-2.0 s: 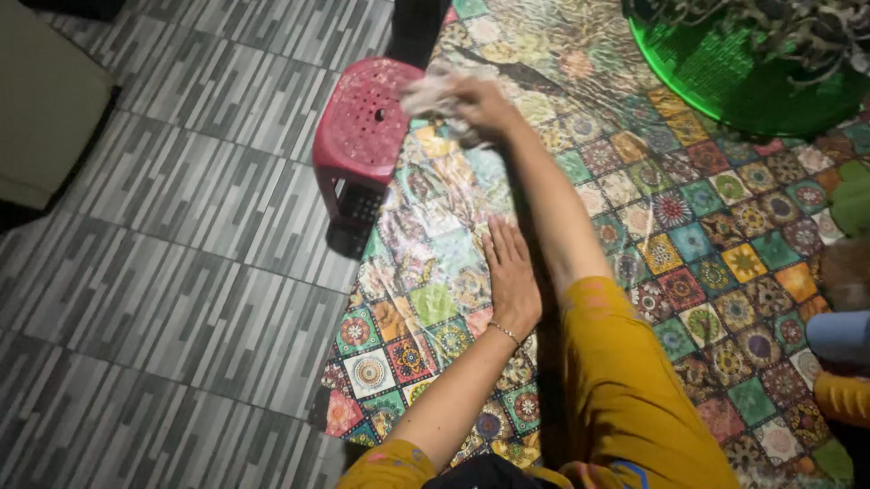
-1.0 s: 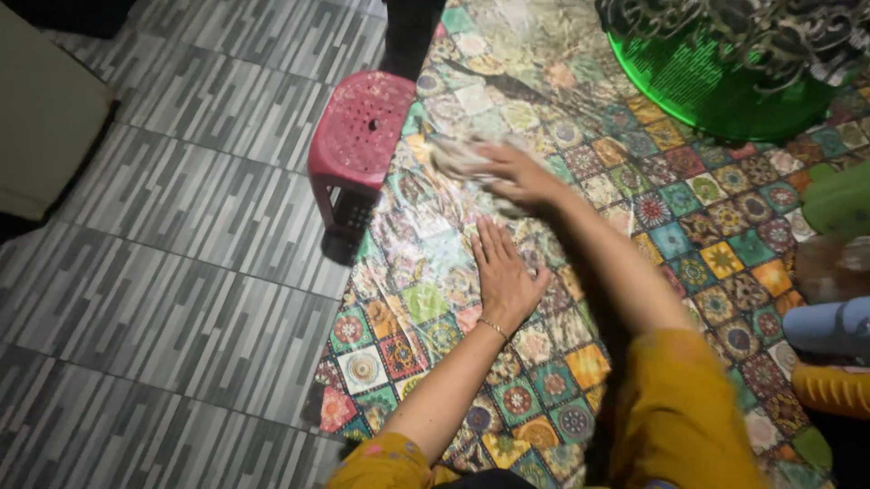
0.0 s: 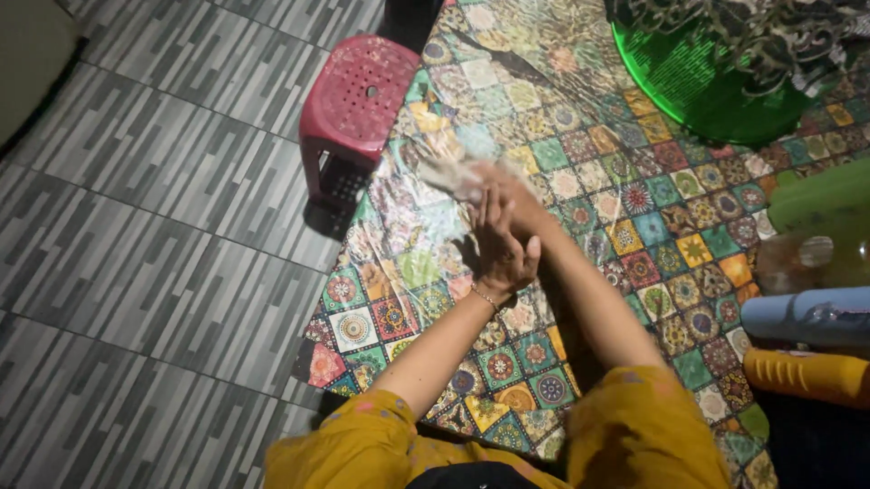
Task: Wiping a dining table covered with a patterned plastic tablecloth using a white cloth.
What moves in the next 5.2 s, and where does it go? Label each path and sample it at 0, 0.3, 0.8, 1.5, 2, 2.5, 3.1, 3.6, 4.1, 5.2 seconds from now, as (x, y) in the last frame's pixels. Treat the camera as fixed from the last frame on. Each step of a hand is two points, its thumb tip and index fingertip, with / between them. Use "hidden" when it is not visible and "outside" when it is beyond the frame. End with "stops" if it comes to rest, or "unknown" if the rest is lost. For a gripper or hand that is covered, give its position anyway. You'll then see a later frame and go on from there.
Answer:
white cloth: (476, 181) (452, 153) (589, 169) (577, 247) (735, 251) (633, 135) (604, 185) (566, 274) (616, 260) (648, 299)
left hand: (536, 237)/(510, 198) (534, 242)/(509, 206) (540, 236)/(511, 203) (544, 243)/(519, 208) (542, 247)/(517, 206) (550, 243)/(527, 203) (550, 241)/(527, 203) (546, 235)/(521, 201) (545, 236)/(519, 201) (553, 248)/(531, 207)
right hand: (467, 204)/(453, 187) (443, 171)/(439, 149) (565, 173)/(566, 159) (545, 253)/(554, 234) (704, 233)/(722, 228) (604, 108)/(629, 102) (585, 198)/(578, 173) (545, 292)/(536, 262) (578, 264)/(590, 241) (625, 295)/(646, 265)

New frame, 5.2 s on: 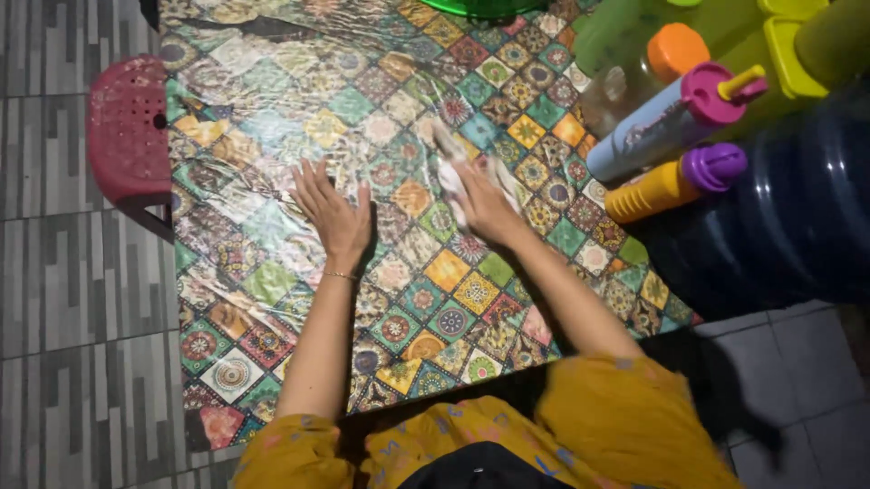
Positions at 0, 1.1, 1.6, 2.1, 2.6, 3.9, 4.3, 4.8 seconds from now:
white cloth: (473, 179) (475, 205) (454, 161) (432, 111) (421, 113) (401, 92) (450, 215) (449, 242)
right hand: (454, 187)/(456, 151) (457, 214)/(449, 185) (437, 171)/(435, 152) (412, 116)/(404, 91) (404, 113)/(399, 92) (378, 92)/(371, 59) (447, 233)/(431, 205) (432, 255)/(418, 229)

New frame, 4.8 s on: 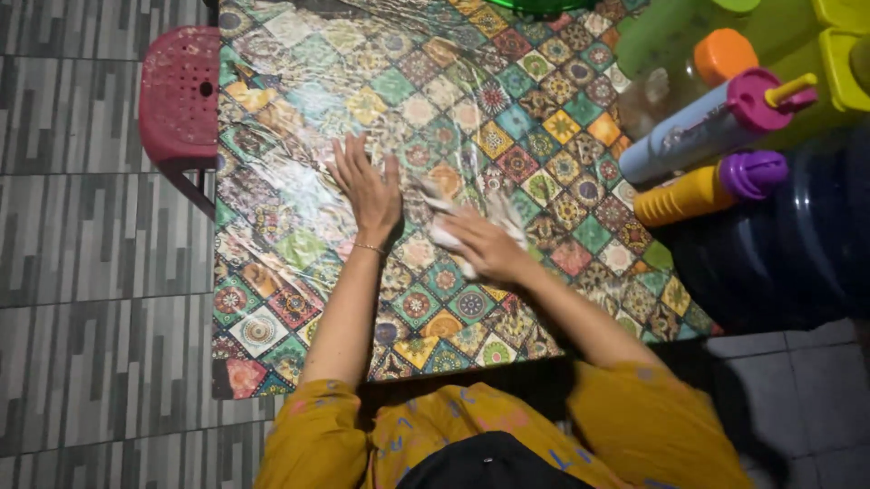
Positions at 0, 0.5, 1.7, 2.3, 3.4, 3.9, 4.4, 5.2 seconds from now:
white cloth: (473, 230) (473, 231) (497, 191) (567, 203) (600, 132) (585, 118) (562, 94) (473, 246)
left hand: (392, 156)/(361, 134) (395, 160)/(364, 135) (395, 167)/(364, 135) (399, 163)/(369, 130) (396, 157)/(372, 117) (398, 148)/(371, 111) (397, 151)/(373, 117) (364, 175)/(328, 138)
right hand: (455, 240)/(444, 214) (452, 242)/(442, 212) (472, 194)/(470, 168) (552, 189)/(564, 169) (592, 118)/(599, 109) (565, 101)/(581, 91) (545, 69)/(552, 56) (439, 261)/(431, 226)

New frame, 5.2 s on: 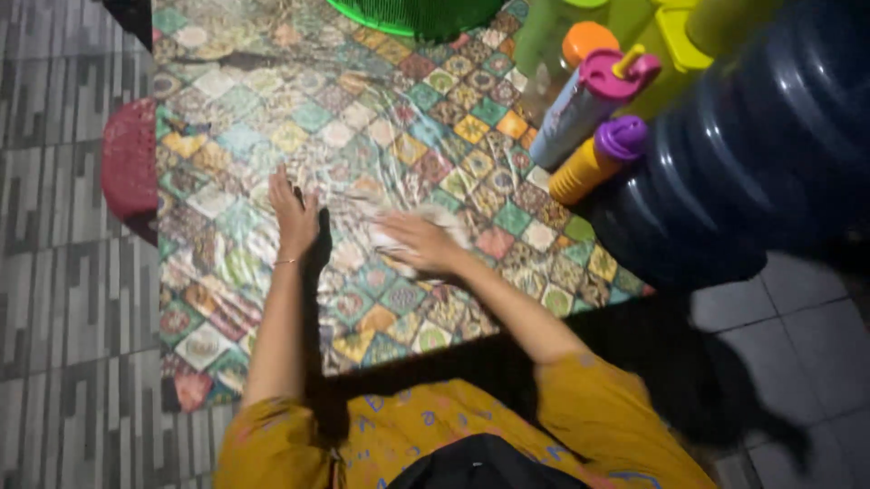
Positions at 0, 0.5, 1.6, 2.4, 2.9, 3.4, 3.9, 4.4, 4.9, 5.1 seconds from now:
white cloth: (416, 236) (470, 196) (403, 218) (348, 317) (322, 277) (316, 272) (273, 247) (343, 255) (382, 194) (289, 232)
left hand: (316, 191)/(281, 165) (282, 272)/(247, 245) (257, 267)/(205, 267) (255, 273)/(201, 272) (250, 271)/(199, 271) (249, 267)/(196, 267) (248, 265)/(196, 264) (245, 266)/(194, 268) (248, 268)/(199, 269) (251, 268)/(201, 268)
right hand: (388, 254)/(375, 224) (450, 186)/(457, 163) (380, 232)/(371, 212) (333, 339)/(311, 320) (317, 275)/(294, 249) (317, 300)/(304, 261) (278, 298)/(273, 279) (331, 259)/(317, 216) (364, 214)/(358, 181) (275, 254)/(274, 230)

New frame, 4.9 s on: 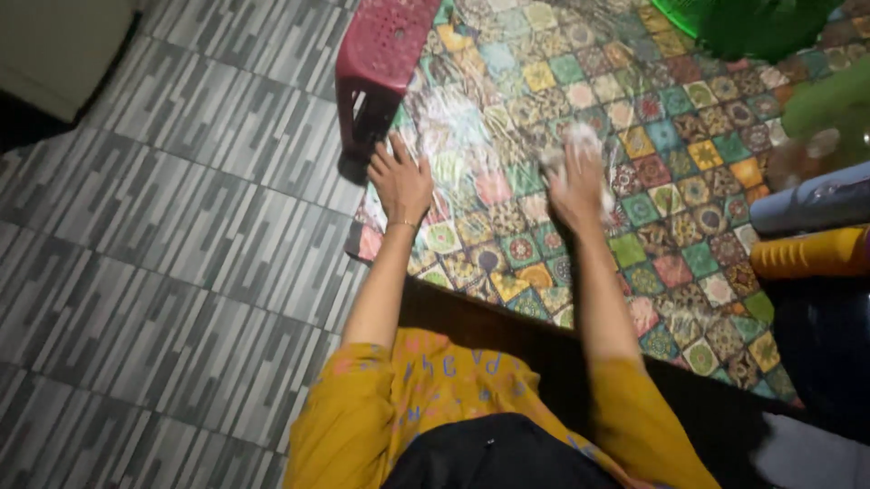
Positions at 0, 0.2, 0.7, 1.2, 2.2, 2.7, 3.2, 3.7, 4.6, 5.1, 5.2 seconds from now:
white cloth: (579, 163) (486, 146) (464, 139) (457, 111) (432, 171) (475, 197) (605, 246) (601, 270) (496, 244) (510, 226) (504, 208)
left hand: (422, 157)/(388, 133) (426, 158)/(390, 132) (414, 152)/(390, 130) (365, 141)/(373, 132) (302, 147)/(334, 137) (383, 137)/(380, 129) (409, 153)/(374, 123) stops
right hand: (548, 171)/(567, 140) (465, 158)/(472, 138) (449, 149)/(448, 120) (439, 123)/(442, 103) (413, 175)/(408, 150) (452, 217)/(450, 191) (586, 241)/(600, 225) (575, 271)/(592, 252) (484, 251)/(471, 231) (497, 246)/(479, 220) (487, 231)/(473, 207)

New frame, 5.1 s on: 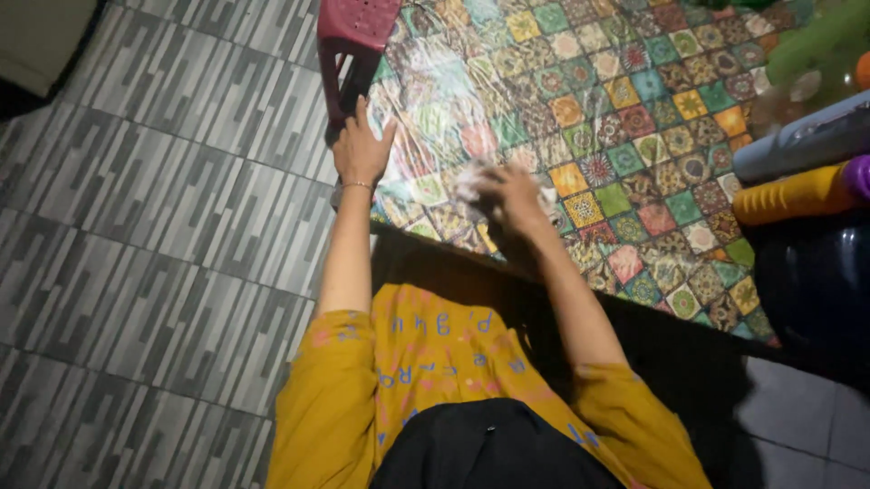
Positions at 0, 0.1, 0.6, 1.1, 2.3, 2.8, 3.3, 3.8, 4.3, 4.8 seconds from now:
white cloth: (500, 193) (494, 176) (453, 183) (476, 158) (435, 80) (408, 57) (428, 96) (438, 149) (428, 109) (455, 70)
left hand: (395, 123)/(358, 94) (396, 121)/(358, 94) (394, 123)/(357, 96) (395, 122)/(360, 94) (398, 107)/(364, 83) (394, 103)/(360, 76) (390, 95)/(358, 77) stops
right hand: (488, 214)/(469, 188) (478, 200)/(462, 175) (439, 202)/(421, 184) (463, 171)/(447, 150) (415, 95)/(406, 73) (386, 59)/(378, 40) (402, 97)/(392, 76) (421, 150)/(409, 129) (407, 117)/(398, 97) (439, 73)/(435, 53)

